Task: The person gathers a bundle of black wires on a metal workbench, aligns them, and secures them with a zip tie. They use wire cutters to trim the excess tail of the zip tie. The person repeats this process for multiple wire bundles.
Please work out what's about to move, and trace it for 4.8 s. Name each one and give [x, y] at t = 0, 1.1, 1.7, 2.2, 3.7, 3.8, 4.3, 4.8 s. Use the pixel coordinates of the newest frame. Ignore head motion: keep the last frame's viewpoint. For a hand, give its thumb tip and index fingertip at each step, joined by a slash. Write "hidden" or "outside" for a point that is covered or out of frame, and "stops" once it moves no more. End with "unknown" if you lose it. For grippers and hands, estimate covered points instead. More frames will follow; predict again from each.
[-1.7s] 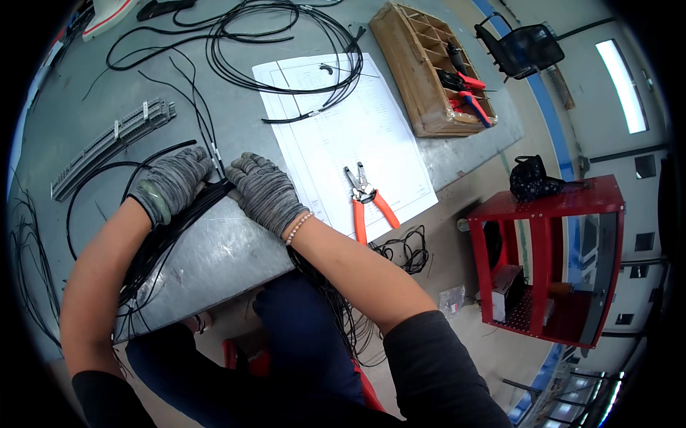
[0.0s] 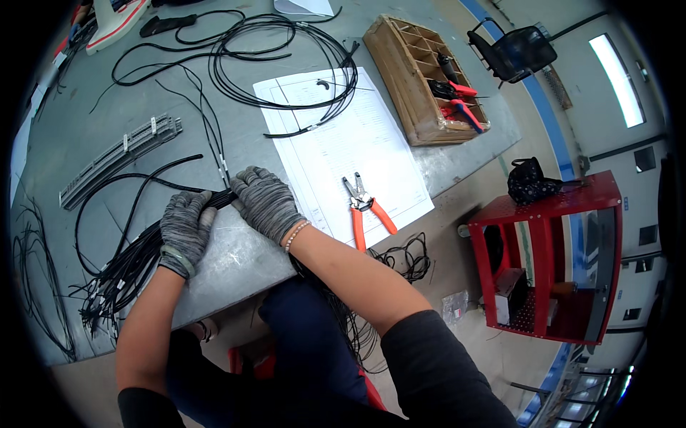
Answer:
bundle of black wires: [218, 200] [220, 199] [207, 211] [208, 212] [188, 216] [194, 216] [184, 217] [191, 217]
black spiral wrap tube: [105, 183] [105, 183] [95, 194] [96, 193] [104, 210] [117, 215] [158, 302] [197, 317]
left hand: [210, 211]/[206, 196] [214, 211]/[209, 194] [210, 192]/[214, 179] [217, 183]/[228, 176] [226, 234]/[217, 228] [213, 263]/[203, 254] [104, 408]/[101, 403] [149, 385]/[142, 384]
right hand: [236, 202]/[236, 185] [237, 201]/[235, 186] [238, 201]/[235, 184] [240, 200]/[236, 182] [234, 208]/[231, 200] [239, 208]/[235, 200] [229, 206]/[226, 200] [235, 205]/[232, 199]

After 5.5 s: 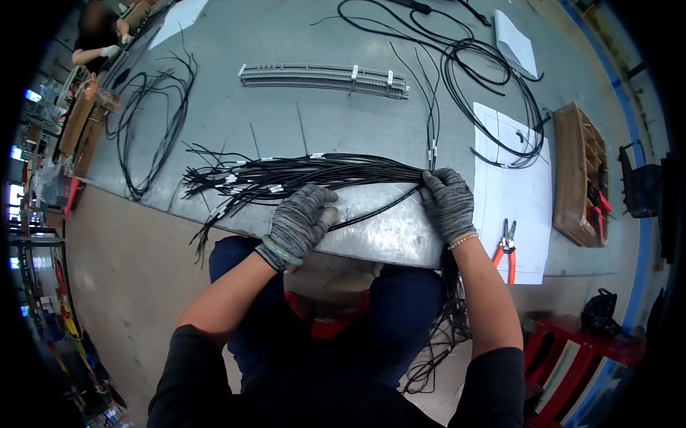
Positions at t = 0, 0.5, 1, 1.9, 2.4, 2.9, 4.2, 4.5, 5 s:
bundle of black wires: [359, 168] [365, 169] [367, 167] [376, 166] [375, 168] [372, 166] [359, 176] stops
black spiral wrap tube: [348, 223] [383, 239] [378, 233] [368, 214] [350, 244] [269, 70] [278, 100] stops
left hand: [333, 212]/[333, 197] [379, 249]/[374, 223] [380, 241]/[371, 229] [373, 224]/[364, 219] [350, 269]/[345, 261] outside [309, 146]/[313, 137] [315, 118]/[319, 110] [326, 127]/[326, 118]

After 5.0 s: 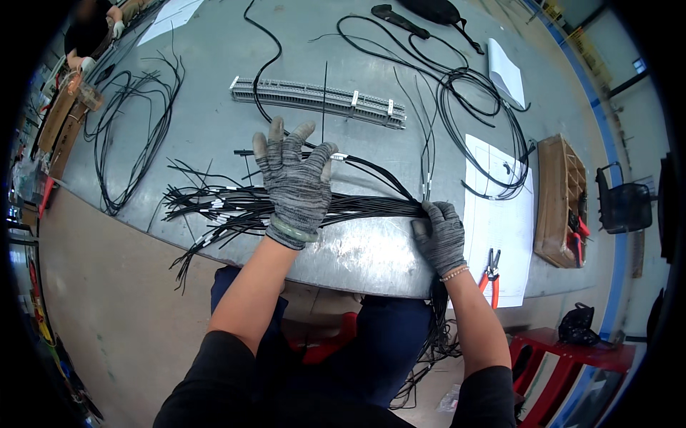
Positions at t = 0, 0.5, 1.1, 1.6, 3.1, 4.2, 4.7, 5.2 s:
bundle of black wires: [359, 207] [332, 204] [326, 202] [327, 200] [392, 203] [335, 200] [332, 201] [325, 204]
left hand: [328, 160]/[329, 149] [323, 165]/[324, 157] [314, 165]/[316, 157] [313, 167]/[315, 156] [304, 168]/[300, 147] [323, 171]/[326, 161] [317, 165]/[313, 151] [311, 159]/[308, 150]
right hand: [419, 222]/[426, 204] [339, 168]/[338, 162] [339, 171]/[340, 164] [334, 175]/[336, 166] [335, 174]/[337, 170] [345, 170]/[347, 165] [343, 172]/[344, 163] [336, 176]/[334, 167]

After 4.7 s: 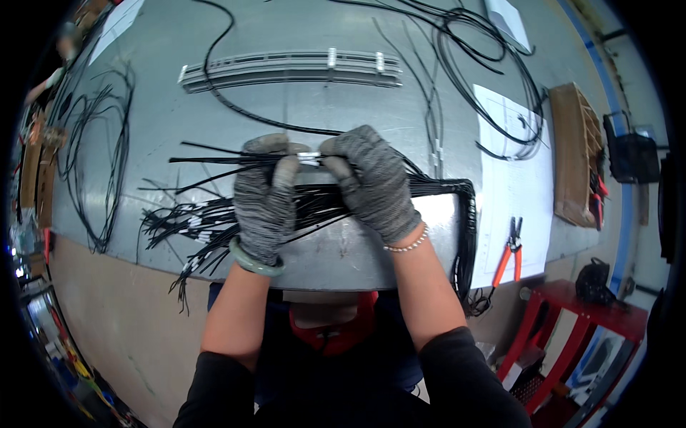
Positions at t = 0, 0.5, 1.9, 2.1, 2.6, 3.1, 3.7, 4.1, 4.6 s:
bundle of black wires: [319, 200] [312, 203] [398, 189] [400, 185] [397, 186] [382, 182] [393, 185] [395, 188] [387, 180]
black spiral wrap tube: [244, 113] [244, 113] [244, 113] [244, 113] [249, 115] [253, 108] [277, 130] stops
left hand: [291, 158]/[283, 140] [283, 152]/[278, 139] [346, 182]/[349, 159] [390, 175]/[397, 161] [404, 165]/[407, 154] [403, 152]/[397, 142] [420, 164]/[426, 151] [424, 167]/[428, 163] [391, 160]/[385, 151]
right hand: [327, 160]/[326, 149] [320, 164]/[315, 152] [476, 166]/[473, 152] [476, 163]/[470, 151] [464, 161]/[463, 149] [441, 165]/[438, 155] [435, 181]/[440, 171] stops

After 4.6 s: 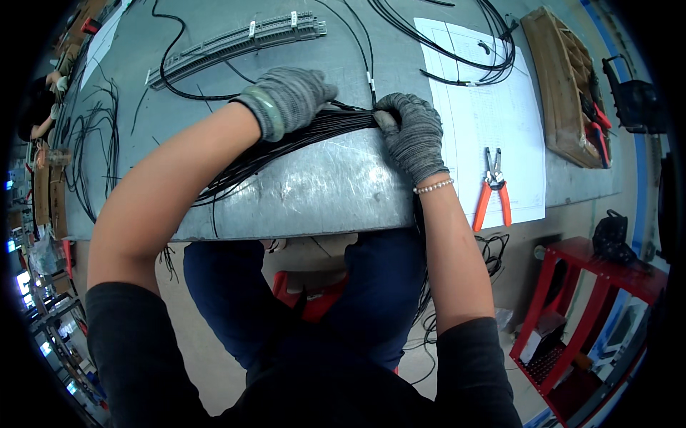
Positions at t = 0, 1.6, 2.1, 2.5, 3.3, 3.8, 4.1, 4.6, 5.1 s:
bundle of black wires: [327, 124] [349, 121] [365, 117] [357, 117] [317, 128] [299, 129] [297, 127] [315, 131] [319, 130]
black spiral wrap tube: [204, 97] [204, 97] [204, 97] [204, 97] outside [172, 64] [126, 92] [191, 75] [190, 77]
left hand: [325, 103]/[322, 97] [341, 120]/[338, 106] [354, 126]/[349, 105] [346, 132]/[346, 123] outside unknown
right hand: [377, 114]/[382, 109] [386, 107]/[387, 105] [390, 104]/[392, 101] [385, 112]/[385, 104] [369, 134]/[389, 113] [359, 132]/[378, 106] stops

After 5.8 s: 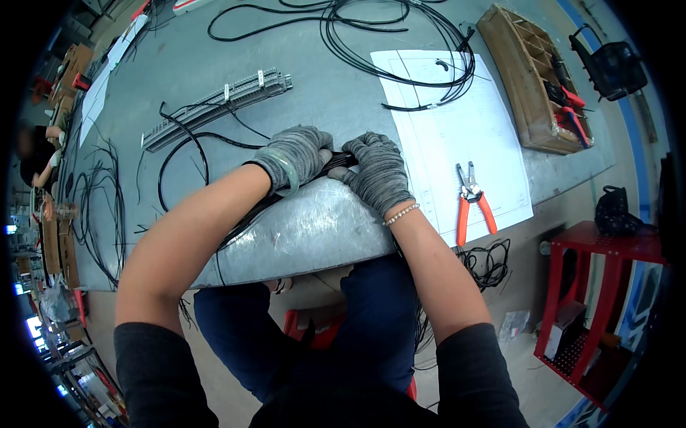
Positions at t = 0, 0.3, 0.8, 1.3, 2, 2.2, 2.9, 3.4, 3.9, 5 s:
bundle of black wires: [322, 171] [327, 165] [324, 170] [318, 173] [314, 174] [313, 174] [314, 174] [331, 167] [329, 165] [245, 206]
left hand: [325, 153]/[324, 149] [328, 152]/[332, 148] [330, 153]/[332, 145] [327, 148]/[334, 141] [333, 142]/[342, 132] [333, 141]/[340, 131] [325, 153]/[334, 146] [319, 167]/[328, 156] [328, 178]/[321, 155] [209, 211]/[208, 203]
right hand: [334, 173]/[350, 150] [334, 175]/[350, 151] [333, 175]/[349, 151] [335, 173]/[350, 151] [334, 173]/[351, 149] [335, 173]/[348, 147] [338, 173]/[351, 148] [338, 174]/[351, 149] [338, 172]/[351, 149] [272, 174]/[274, 160]

